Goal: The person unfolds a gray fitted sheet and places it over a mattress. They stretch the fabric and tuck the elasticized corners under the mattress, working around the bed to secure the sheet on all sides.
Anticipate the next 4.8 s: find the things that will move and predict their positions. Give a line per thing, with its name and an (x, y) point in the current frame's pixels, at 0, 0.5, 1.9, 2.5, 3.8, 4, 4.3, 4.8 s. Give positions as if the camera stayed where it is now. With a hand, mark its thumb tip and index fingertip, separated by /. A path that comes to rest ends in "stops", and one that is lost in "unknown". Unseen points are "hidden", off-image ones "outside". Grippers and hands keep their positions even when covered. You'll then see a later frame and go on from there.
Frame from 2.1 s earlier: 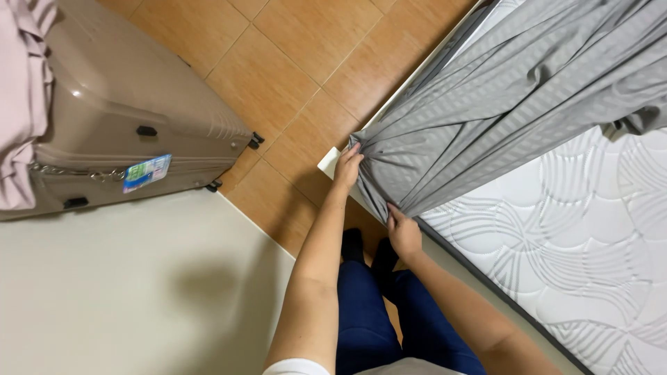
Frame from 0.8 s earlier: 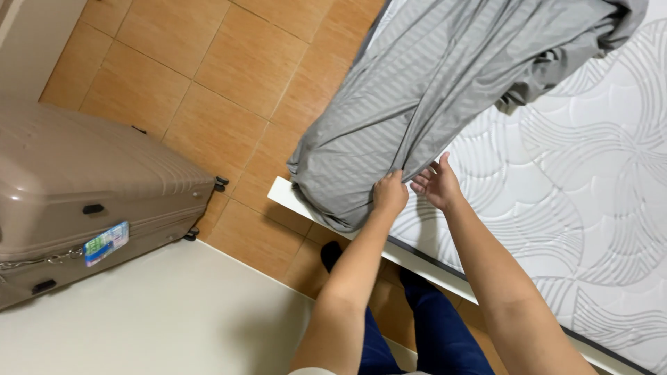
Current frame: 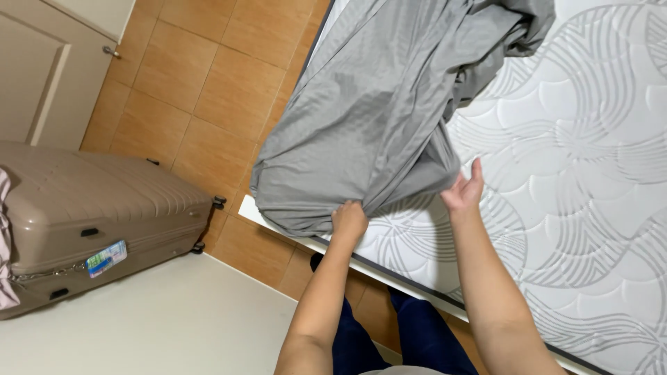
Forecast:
gray striped fitted sheet: (386, 104) (414, 102) (447, 128) (492, 177) (606, 190) (607, 186) (614, 183) outside
left hand: (360, 210)/(363, 201) (469, 179)/(468, 172) (576, 235)/(555, 226) (607, 323)/(599, 279) outside/(653, 329) (653, 335)/(645, 335) outside outside
right hand: (472, 155)/(441, 149) (470, 208)/(459, 195) (573, 265)/(580, 267) outside outside outside outside outside

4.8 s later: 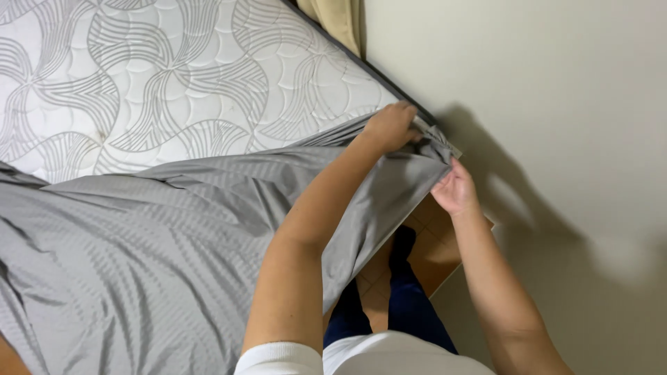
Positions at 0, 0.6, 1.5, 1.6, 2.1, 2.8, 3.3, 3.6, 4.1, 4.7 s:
gray striped fitted sheet: (188, 250) (234, 216) (268, 166) (267, 165) (262, 175) (246, 208) (210, 232) (200, 242) (189, 260) (170, 287)
left hand: (413, 125)/(410, 116) (381, 105)/(379, 100) (422, 97)/(417, 90) (424, 103)/(420, 99) (400, 154)/(402, 139) (363, 241)/(358, 218) (331, 287)/(321, 266) (306, 286)/(307, 281) (271, 367)/(270, 356) outside
right hand: (453, 156)/(438, 150) (453, 159)/(452, 160) (440, 123)/(442, 119) (441, 118)/(437, 114) (447, 155)/(447, 152) (371, 242)/(377, 243) (333, 290)/(336, 287) (310, 316)/(314, 306) (285, 349)/(300, 334) outside

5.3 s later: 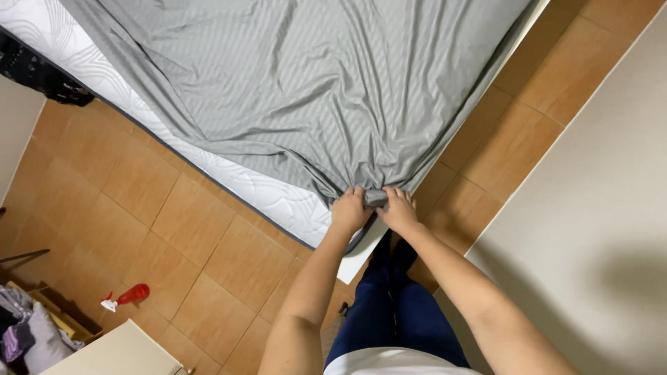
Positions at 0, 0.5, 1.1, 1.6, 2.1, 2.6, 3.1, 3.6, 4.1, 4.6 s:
gray striped fitted sheet: (307, 78) (287, 84) (271, 55) (275, 54) (276, 50) (256, 63) (251, 76) (245, 89) (231, 76) (237, 67)
left hand: (371, 208)/(361, 194) (319, 231)/(324, 218) (310, 235)/(319, 231) (301, 239)/(312, 239) (293, 241)/(297, 239) (275, 234)/(287, 231) (286, 238)/(292, 236) (262, 211)/(269, 209) (243, 180)/(250, 181) (185, 184)/(191, 173)
right hand: (375, 216)/(381, 190) (357, 249)/(354, 228) (351, 257)/(354, 242) (334, 268)/(337, 254) (321, 249)/(324, 245) (315, 235)/(323, 234) (339, 241)/(333, 241) (309, 236)/(314, 240) (256, 208)/(261, 205) (205, 187)/(210, 177)

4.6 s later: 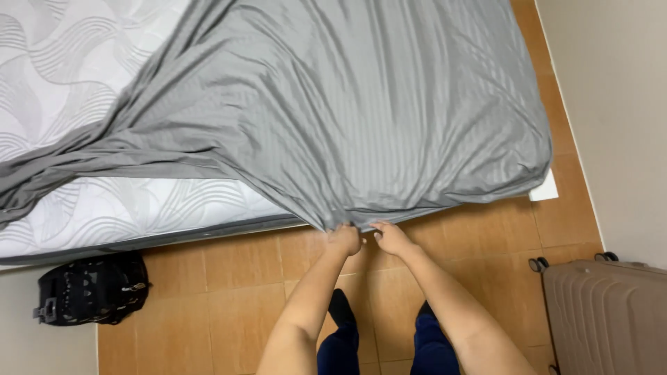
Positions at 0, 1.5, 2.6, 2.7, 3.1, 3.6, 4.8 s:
gray striped fitted sheet: (339, 104) (269, 42) (273, 80) (235, 61) (246, 74) (211, 54) (213, 51)
left hand: (363, 242)/(355, 233) (151, 127)/(156, 125) (134, 98)/(142, 105) (122, 74)/(135, 78) (160, 68)/(168, 80) outside (143, 74)/(150, 68)
right hand: (375, 234)/(370, 224) (196, 109)/(197, 120) (202, 84)/(212, 88) (196, 81)/(194, 78) (181, 81)/(175, 81) (148, 49)/(170, 51) (177, 139)/(186, 130)

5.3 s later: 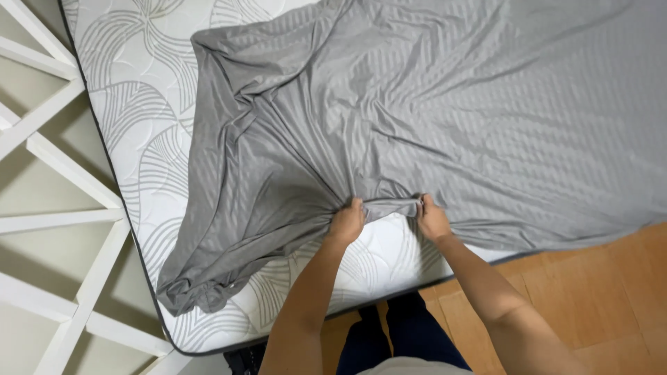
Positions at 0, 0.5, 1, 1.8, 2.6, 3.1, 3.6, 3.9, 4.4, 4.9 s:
gray striped fitted sheet: (417, 135) (408, 153) (420, 160) (404, 184) (403, 132) (403, 132) (403, 132) (403, 132) (413, 134) (436, 142)
left hand: (360, 208)/(359, 201) (360, 257)/(364, 249) (413, 284)/(420, 270) (382, 352)/(377, 336) (314, 326)/(313, 313) (294, 276)/(292, 265) (266, 214)/(253, 206) (249, 172)/(240, 162) (262, 179)/(265, 190) (240, 139)/(242, 136)
right hand: (416, 203)/(421, 198) (447, 261)/(443, 251) (446, 298)/(445, 290) (425, 342)/(417, 336) (367, 314)/(362, 294) (346, 274)/(340, 260) (305, 217)/(303, 214) (278, 186)/(276, 184) (253, 139)/(270, 134) (308, 161)/(306, 160)

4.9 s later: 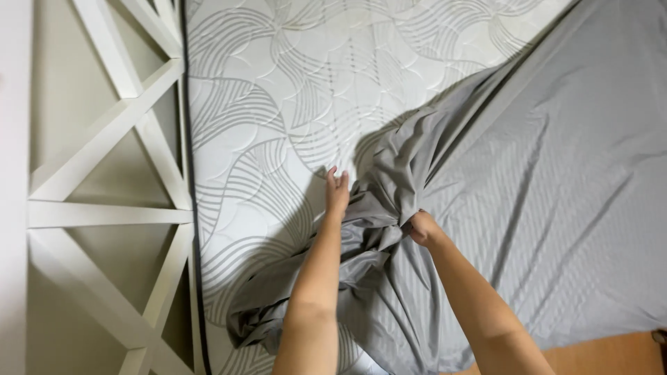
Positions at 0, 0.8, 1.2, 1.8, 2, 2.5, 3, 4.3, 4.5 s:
gray striped fitted sheet: (485, 214) (453, 179) (438, 173) (433, 186) (427, 174) (419, 164) (406, 165) (417, 190) (421, 206)
left hand: (344, 173)/(339, 169) (318, 101)/(310, 94) (382, 141)/(370, 140) (378, 95)/(366, 91) (381, 73)/(372, 70) (349, 157)/(322, 146) (292, 107)/(280, 102) (298, 300)/(296, 302) (286, 293)/(284, 292)
right hand: (401, 210)/(394, 207) (440, 108)/(436, 109) (436, 86)/(435, 80) (443, 88)/(433, 71) (457, 44)/(459, 40) (381, 146)/(376, 116) (377, 126)/(383, 105) (328, 296)/(334, 299) (338, 297)/(341, 289)

